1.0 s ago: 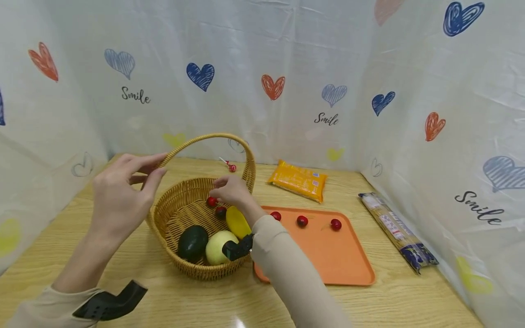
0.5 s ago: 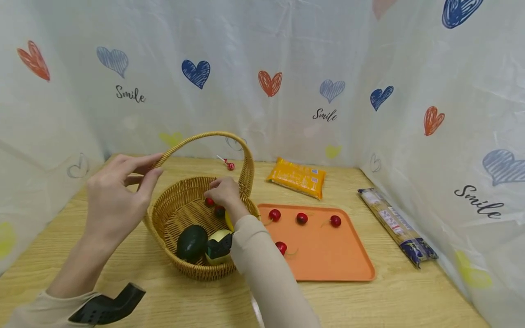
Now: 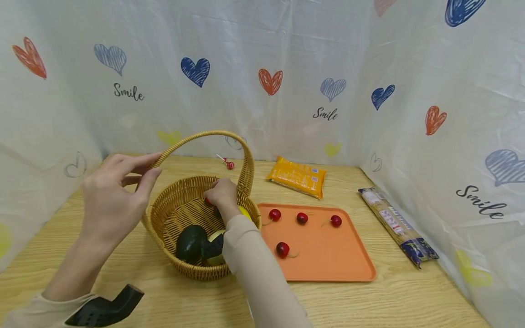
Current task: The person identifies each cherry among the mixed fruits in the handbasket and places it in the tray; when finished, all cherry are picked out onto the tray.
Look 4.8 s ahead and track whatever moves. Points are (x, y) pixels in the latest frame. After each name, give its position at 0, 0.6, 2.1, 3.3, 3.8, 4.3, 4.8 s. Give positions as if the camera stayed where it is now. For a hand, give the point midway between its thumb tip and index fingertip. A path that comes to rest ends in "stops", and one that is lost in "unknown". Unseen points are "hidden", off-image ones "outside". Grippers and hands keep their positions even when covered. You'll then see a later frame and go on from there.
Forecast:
red cherry: (208, 202) hidden (212, 189) (279, 210) (315, 230) (317, 246) (315, 246)
right hand: (203, 191) (202, 202) (202, 190) (272, 211) (309, 232) (311, 249) (310, 246)

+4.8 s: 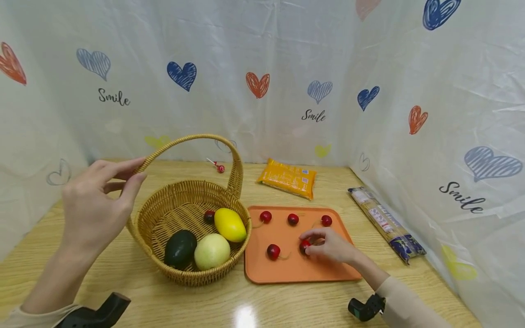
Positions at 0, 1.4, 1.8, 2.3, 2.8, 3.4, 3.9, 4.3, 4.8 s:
dark red cherry: (210, 217) (210, 217) (210, 217) (210, 217) (210, 217) (210, 217) (205, 216) (202, 215) (197, 214)
right hand: (301, 246) (234, 208) (209, 203) (193, 202) (198, 201) (202, 206) unknown

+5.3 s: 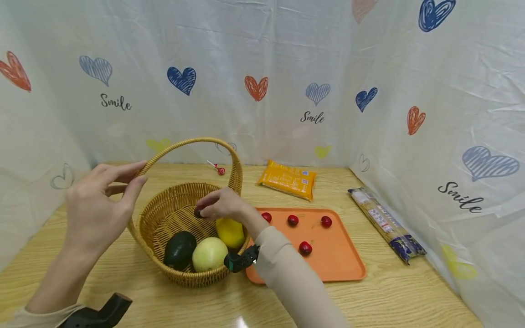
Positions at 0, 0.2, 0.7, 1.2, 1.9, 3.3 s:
dark red cherry: (200, 212) (200, 211) (226, 206) (267, 209) (334, 227) (331, 244)
right hand: (193, 211) (195, 211) (221, 206) (265, 209) (331, 228) (335, 237)

